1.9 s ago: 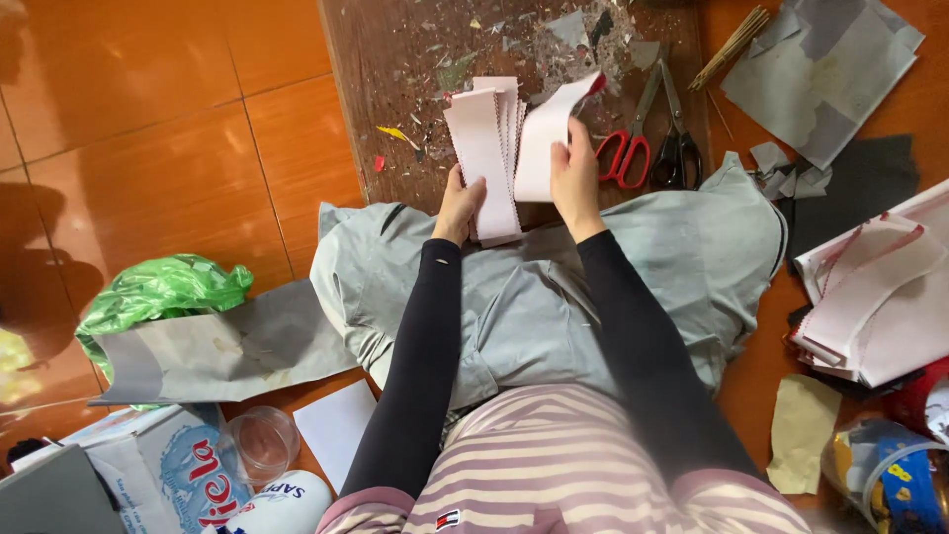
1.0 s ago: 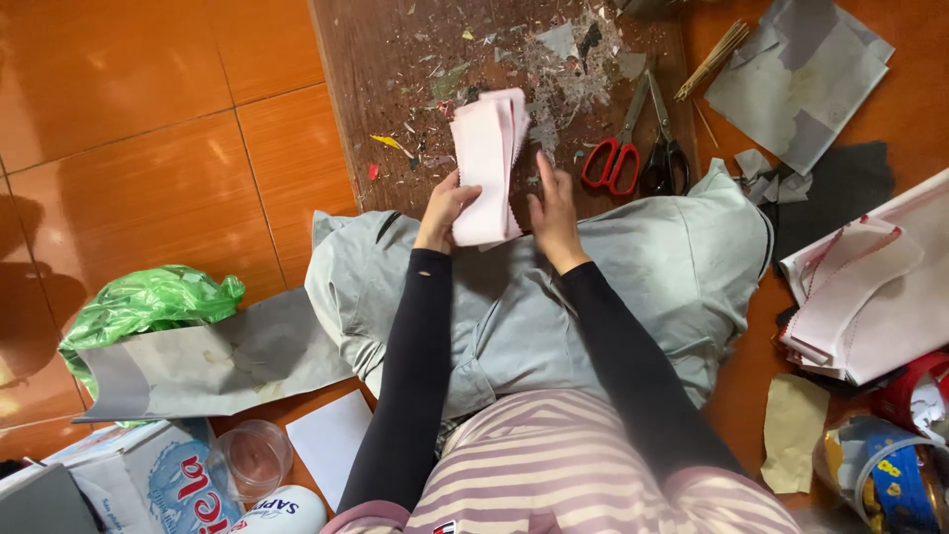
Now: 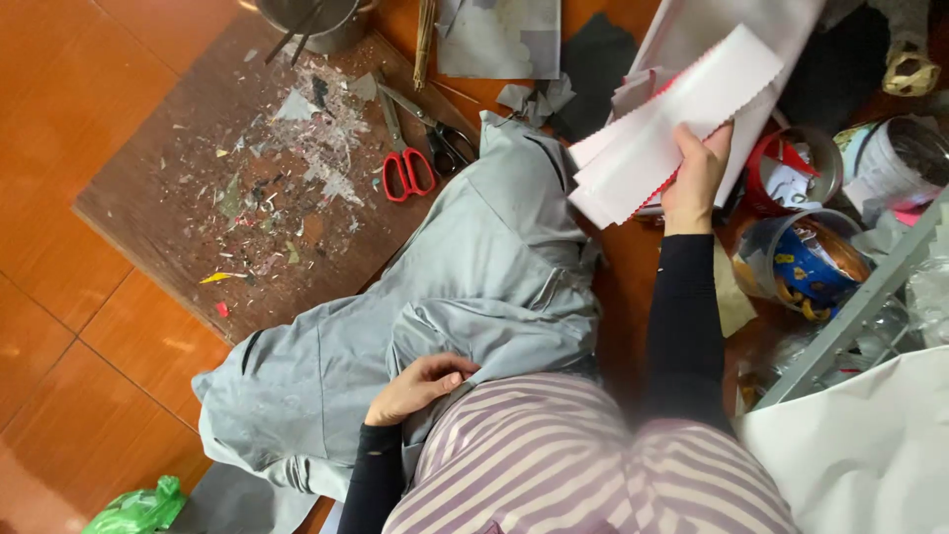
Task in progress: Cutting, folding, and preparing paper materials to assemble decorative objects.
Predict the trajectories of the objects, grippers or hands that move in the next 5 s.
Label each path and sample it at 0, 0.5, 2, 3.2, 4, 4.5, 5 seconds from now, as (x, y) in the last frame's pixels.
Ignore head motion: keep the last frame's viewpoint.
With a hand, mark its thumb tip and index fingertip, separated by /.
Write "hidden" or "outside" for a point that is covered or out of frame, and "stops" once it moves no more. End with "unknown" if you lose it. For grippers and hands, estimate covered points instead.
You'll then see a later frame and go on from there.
paper-covered bamboo horse frame: hidden hidden outside outside outside outside (66, 175)
red-handled scissors: (402, 153) (402, 153) (402, 153) (402, 153) (402, 153) (402, 153) (400, 122)
metal glue pot with brush: (314, 15) (314, 15) outside outside stops
left hand: (461, 378)/(476, 370) (456, 373)/(469, 370) (376, 256)/(301, 215) (398, 235)/(321, 196) (244, 200)/(217, 182) (86, 347)/(51, 348) (152, 285)/(114, 298)
right hand: (678, 128)/(709, 87) (684, 137)/(719, 114) outside outside outside (84, 95)/(58, 76) (406, 172)/(391, 148)

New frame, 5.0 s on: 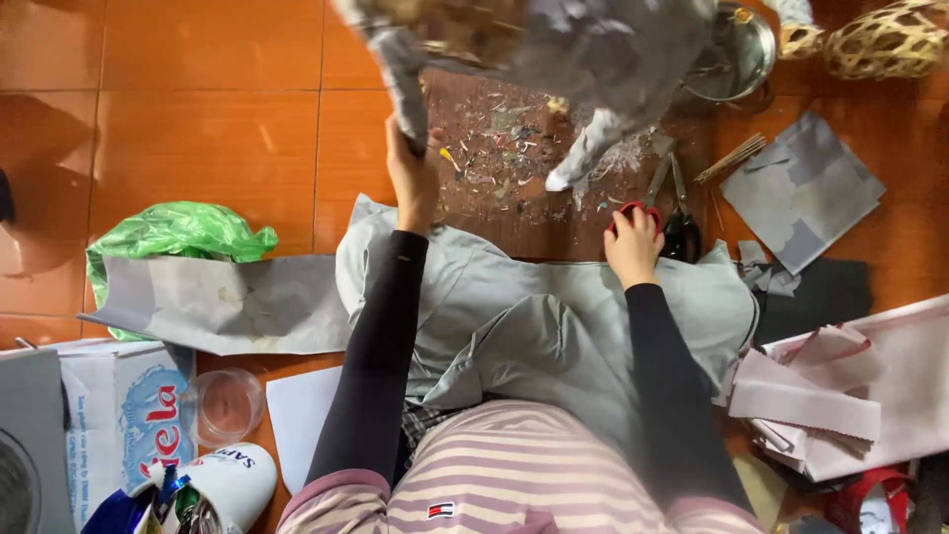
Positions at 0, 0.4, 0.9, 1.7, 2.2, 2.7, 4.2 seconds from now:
paper-covered bamboo horse frame: (541, 37) (569, 38) (574, 55) (559, 36) (542, 35) (546, 26) (579, 54)
left hand: (436, 127)/(412, 109) (460, 140)/(439, 114) (471, 154)/(448, 123) (426, 81)/(439, 58) (421, 107)/(420, 75) (428, 94)/(432, 71) (453, 185)/(443, 152)
right hand: (607, 234)/(616, 210) (584, 170)/(619, 134) (587, 163)/(600, 149) (603, 195)/(612, 192) (621, 115)/(626, 94) (621, 133)/(627, 114) (606, 169)/(624, 155)

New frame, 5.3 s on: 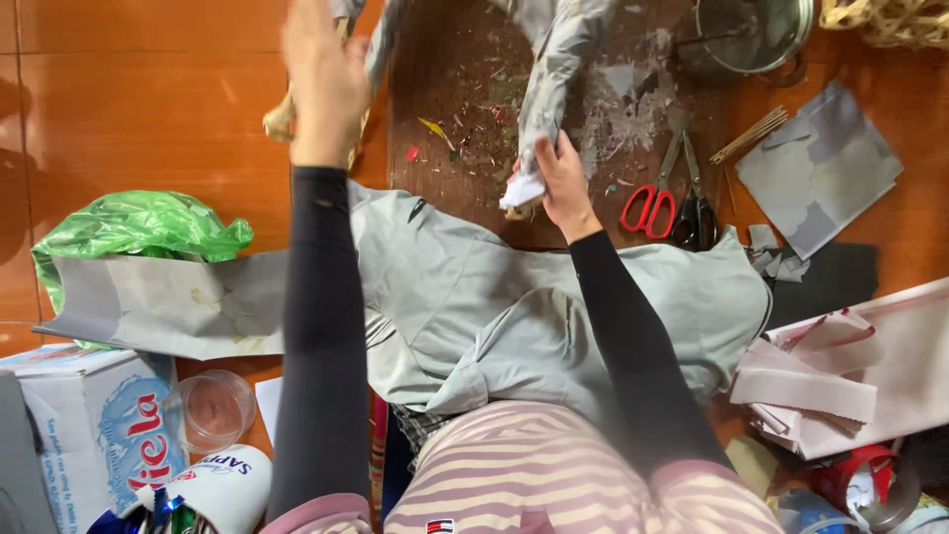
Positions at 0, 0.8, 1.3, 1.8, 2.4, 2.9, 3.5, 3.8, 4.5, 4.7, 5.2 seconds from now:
paper-covered bamboo horse frame: (512, 22) (534, 68) (542, 66) (545, 65) (540, 62) (537, 47) outside stops
red-handled scissors: (657, 190) (655, 173) (555, 223) (553, 214) (551, 209) (597, 200) (594, 193) stops
stack of black paper squares: (823, 279) (823, 279) (823, 279) (823, 279) (823, 279) (823, 279) (823, 279) (823, 279) (796, 293) (782, 284) (770, 279)
left hand: (370, 42)/outside (510, 183)/(521, 185) (515, 187)/(524, 188) (516, 183)/(523, 185) (514, 181)/(521, 183) (507, 185)/(515, 186) (533, 359)/(516, 366) (544, 367)/(522, 384) (518, 353)/(514, 303) (520, 334)/(516, 300) (513, 375)/(505, 372)
right hand: (546, 140)/(530, 131) (633, 199)/(667, 170) (537, 242)/(565, 215) (535, 236)/(560, 208) (544, 223)/(560, 208) (585, 206)/(603, 198) outside outside (738, 303)/(748, 302) (741, 305)/(743, 304) (767, 299)/(762, 310)

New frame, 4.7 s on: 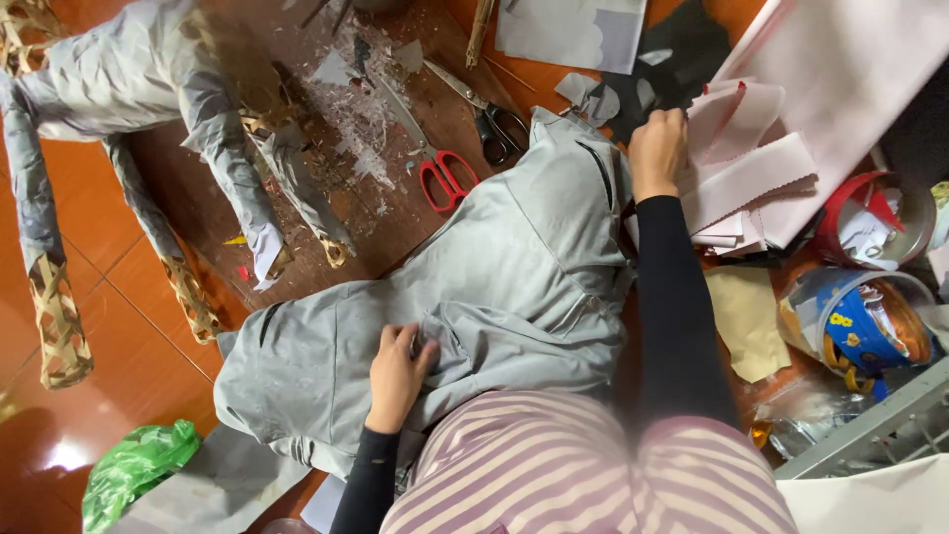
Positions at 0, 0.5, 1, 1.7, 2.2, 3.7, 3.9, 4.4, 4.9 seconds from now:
stack of black paper squares: (670, 67) (649, 78) (650, 77) (673, 81) (669, 61) (605, 42) (599, 30) stops
cut black paper sheets: hidden hidden hidden hidden hidden hidden hidden (583, 54) (478, 106)
left hand: (434, 347)/(410, 323) (455, 384)/(449, 385) (437, 370)/(439, 364) (416, 336)/(414, 322) (412, 326)/(410, 314) (404, 323)/(404, 315) (403, 324)/(404, 316) (404, 324)/(405, 316) (413, 308)/(408, 285)
right hand: (650, 122)/(651, 119) (664, 99)/(670, 111) (644, 113)/(659, 113) (694, 143)/(697, 143) (649, 126)/(654, 114) (594, 106)/(601, 92) (603, 97)/(604, 95) (611, 86)/(614, 86) (503, 156)/(506, 161)

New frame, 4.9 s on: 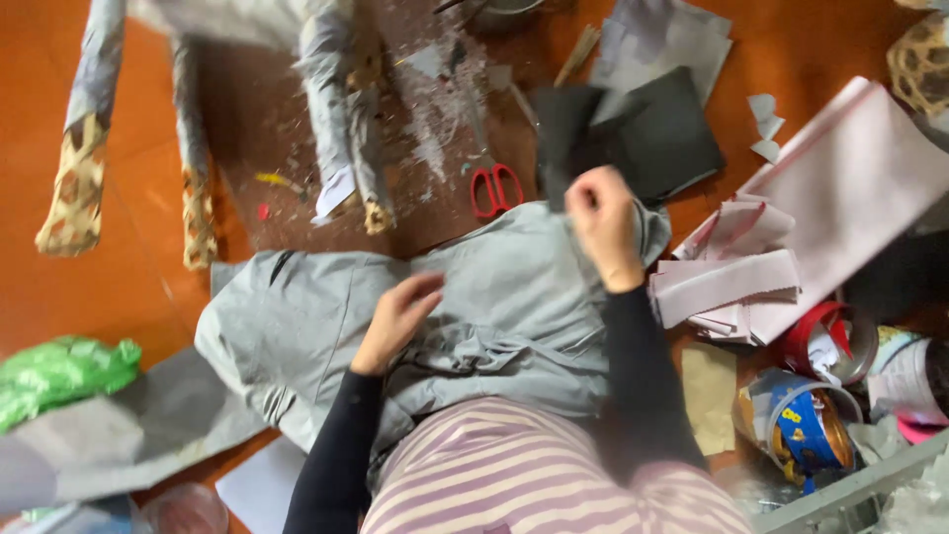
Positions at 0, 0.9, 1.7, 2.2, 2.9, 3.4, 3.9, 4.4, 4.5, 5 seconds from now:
cut black paper sheets: (571, 141) (457, 242) (471, 252) (476, 218) (514, 128) (430, 182) (443, 188) (460, 165) stops
left hand: (436, 296)/(436, 275) (419, 245)/(439, 244) (435, 251)/(449, 250) (416, 244)/(436, 244) (478, 178)/(469, 173) (418, 221)/(452, 208) (451, 232)/(464, 219) (464, 257)/(459, 242) (464, 251)/(446, 230) (458, 241)/(449, 227)
right hand: (574, 189)/(576, 194) (505, 209)/(506, 204) (503, 196)/(502, 186) (546, 178)/(543, 173) (587, 171)/(591, 159) (499, 214)/(477, 195) (499, 201)/(494, 183) (524, 159)/(522, 146) (517, 164)/(517, 147) (504, 170)/(508, 150)

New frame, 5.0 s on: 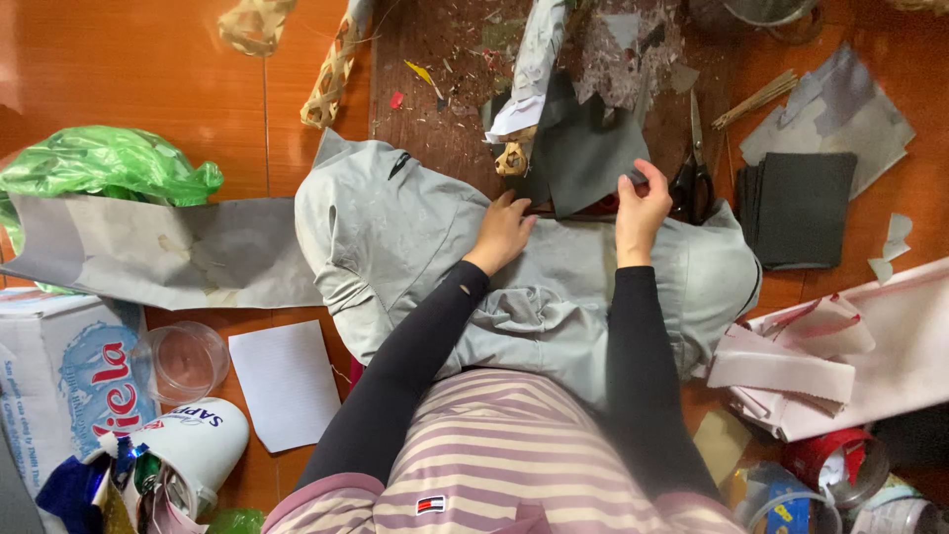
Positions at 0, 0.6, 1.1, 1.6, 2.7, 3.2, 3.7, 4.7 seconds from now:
cut black paper sheets: (578, 148) (557, 172) (545, 132) stops
folded white paper sheet: (285, 384) (285, 384) hidden hidden (268, 356) (293, 355) (152, 335) (395, 274)
left hand: (531, 218)/(527, 198) (440, 133)/(493, 145) (458, 152)/(465, 154) (463, 151)/(459, 141) (241, 342)/(225, 344) (268, 363)/(249, 368) (106, 349)/(96, 334) (312, 208)/(333, 160)
right hand: (622, 177)/(636, 160) (591, 197)/(600, 193) (581, 181)/(591, 176) (576, 190)/(585, 188) (513, 210)/(493, 197) (525, 507)/(475, 517) outside (430, 295)/(445, 292)

